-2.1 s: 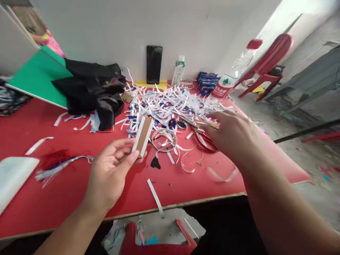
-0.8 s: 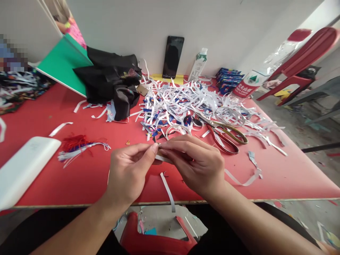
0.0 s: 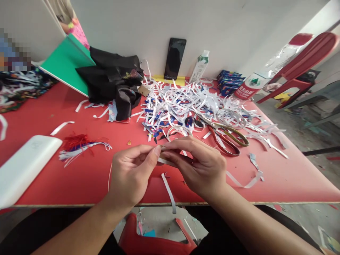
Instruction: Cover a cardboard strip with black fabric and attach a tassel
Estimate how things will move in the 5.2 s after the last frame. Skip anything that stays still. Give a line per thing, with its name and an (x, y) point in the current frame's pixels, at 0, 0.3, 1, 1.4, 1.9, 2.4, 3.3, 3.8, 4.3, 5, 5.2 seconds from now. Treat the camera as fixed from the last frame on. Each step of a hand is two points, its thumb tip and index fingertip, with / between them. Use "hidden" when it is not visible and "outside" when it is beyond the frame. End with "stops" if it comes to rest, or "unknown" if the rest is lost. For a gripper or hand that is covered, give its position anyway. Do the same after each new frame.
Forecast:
brown cardboard strip: (166, 157) (168, 158) (174, 160) (172, 157) (173, 159) (174, 162) (172, 142) (178, 153) (177, 161) stops
white tape backing strip: hidden hidden hidden hidden hidden hidden (173, 137) (174, 148) (174, 155) stops
white tape backing strip: (166, 162) (169, 163) (173, 166) (172, 162) (173, 163) (175, 168) (170, 148) (183, 154) (180, 164) stops
left hand: (160, 148)/(167, 151) (162, 150)/(171, 152) (165, 153)/(173, 153) (164, 157)/(174, 152) (167, 159)/(176, 156) (166, 155)/(172, 158) (158, 141)/(158, 144) (177, 159)/(182, 150) (175, 164)/(182, 150) stops
right hand: (164, 152)/(162, 150) (167, 148)/(166, 152) (176, 152)/(172, 157) (173, 151)/(173, 156) (172, 154)/(174, 157) (173, 157)/(173, 160) (175, 137)/(181, 127) (176, 142)/(179, 132) (178, 139)/(177, 143) (178, 142)/(178, 143) (178, 142)/(176, 144)

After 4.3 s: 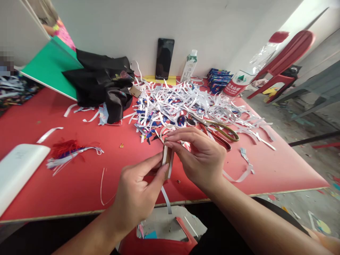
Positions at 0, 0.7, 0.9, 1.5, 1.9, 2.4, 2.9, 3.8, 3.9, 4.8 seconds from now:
brown cardboard strip: (168, 161) (168, 160) (167, 160) (167, 159) (169, 159) (165, 157) (158, 168) (160, 168) (158, 168) (150, 182)
white tape backing strip: (165, 156) (165, 156) (164, 157) (165, 156) (166, 153) (162, 152) (154, 174) hidden hidden hidden
white tape backing strip: (171, 164) (170, 164) (169, 165) (169, 165) (170, 166) (168, 163) (164, 169) (166, 169) (164, 169) (156, 182)
left hand: (167, 164)/(173, 150) (167, 165)/(173, 151) (166, 165)/(173, 152) (165, 165)/(171, 152) (167, 164)/(173, 153) (165, 158)/(168, 154) (153, 141)/(153, 150) (151, 143)/(158, 160) (151, 144)/(160, 156) (149, 151)/(146, 173)
right hand: (168, 140)/(166, 144) (168, 142)/(167, 144) (168, 143)/(165, 145) (168, 143)/(169, 145) (173, 139)/(173, 146) (165, 145)/(162, 135) (160, 167)/(155, 168) (157, 150)/(156, 150) (157, 149)/(157, 151) (151, 158)/(151, 159)

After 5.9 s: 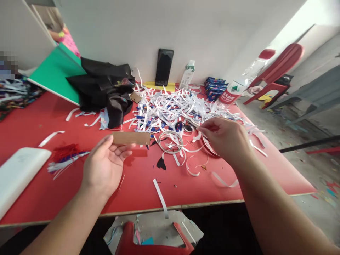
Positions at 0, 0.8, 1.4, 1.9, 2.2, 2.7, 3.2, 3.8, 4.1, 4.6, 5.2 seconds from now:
brown cardboard strip: (131, 138) (143, 148) (110, 125) (98, 120) (101, 118) (104, 123) (87, 122) (108, 126) (116, 125) (62, 119) (43, 118)
small black fabric piece: hidden hidden hidden hidden hidden hidden hidden (213, 57) (219, 135) (147, 140) (132, 151)
large crumpled black fabric: (104, 92) (104, 92) (98, 89) (110, 88) (110, 92) (110, 89) (107, 91) stops
left hand: (114, 136)/(115, 137) (132, 141)/(138, 142) (91, 118)/(102, 125) (83, 116)/(88, 124) (87, 118)/(90, 123) (89, 118)/(94, 126) (74, 122)/(77, 128) (99, 125)/(100, 119) (107, 126)/(105, 117) (58, 124)/(47, 110) (37, 125)/(21, 110)
right hand: (200, 129)/(201, 130) (160, 148)/(153, 137) (129, 101)/(135, 105) (157, 69)/(151, 79) (147, 112)/(143, 99) (152, 79)/(146, 81) unknown

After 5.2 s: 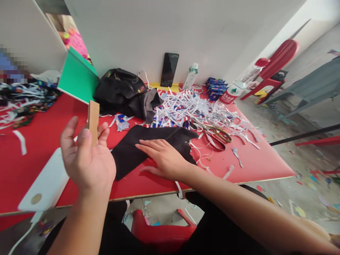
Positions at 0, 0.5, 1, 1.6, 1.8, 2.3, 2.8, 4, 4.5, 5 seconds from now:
brown cardboard strip: (93, 124) (87, 124) (80, 124) (101, 125) (99, 132) (128, 158) (162, 165) (148, 173) (163, 146) (161, 156)
small black fabric piece: (151, 147) (151, 154) (159, 154) (152, 157) (151, 157) (161, 153) (161, 153) (161, 153) (158, 156) (165, 159)
left hand: (90, 130)/(79, 119) (85, 129)/(74, 120) (79, 132)/(67, 121) (102, 138)/(82, 124) (103, 141)/(84, 128) (129, 168)/(118, 134) (143, 180)/(142, 155) (143, 192)/(137, 149) (142, 200)/(141, 154) (139, 184)/(147, 182)
right hand: (139, 169)/(136, 146) (130, 141)/(130, 138) (154, 180)/(158, 184) (134, 178)/(128, 157) (130, 162)/(122, 147) (134, 166)/(124, 147) (165, 168)/(154, 157) (146, 179)/(143, 167) (163, 152)/(159, 146) (168, 160)/(160, 153)

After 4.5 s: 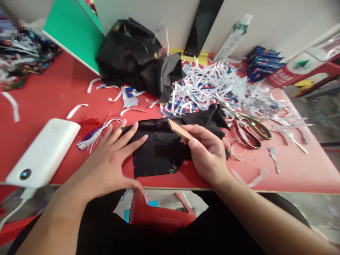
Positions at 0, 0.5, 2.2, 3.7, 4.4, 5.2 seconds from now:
brown cardboard strip: (182, 132) (179, 146) outside (172, 134) (163, 142) (162, 141)
small black fabric piece: (170, 143) (179, 148) (256, 177) (209, 162) (208, 163) (208, 164)
left hand: (146, 189)/(149, 138) (144, 173)/(154, 171) (195, 128)/(188, 152) (182, 174)/(183, 163) (181, 176)/(180, 164) (174, 168)/(167, 148)
right hand: (182, 140)/(176, 131) (192, 154)/(176, 141) outside/(336, 48) (175, 141)/(167, 129) (166, 144)/(157, 136) (165, 145)/(157, 136)

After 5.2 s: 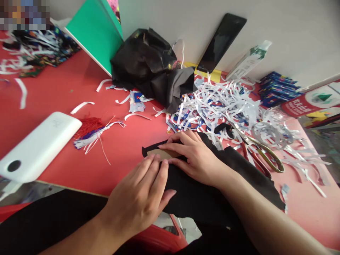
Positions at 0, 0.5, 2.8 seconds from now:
brown cardboard strip: (163, 154) (165, 151) (162, 92)
red and gold scissors: (255, 149) (255, 149) (283, 150)
small black fabric piece: (210, 191) (210, 191) (216, 118)
left hand: (171, 186)/(166, 163) (169, 177)/(170, 162) (173, 85)/(172, 80)
right hand: (165, 158)/(158, 147) (175, 174)/(168, 156) (268, 162)/(272, 161)

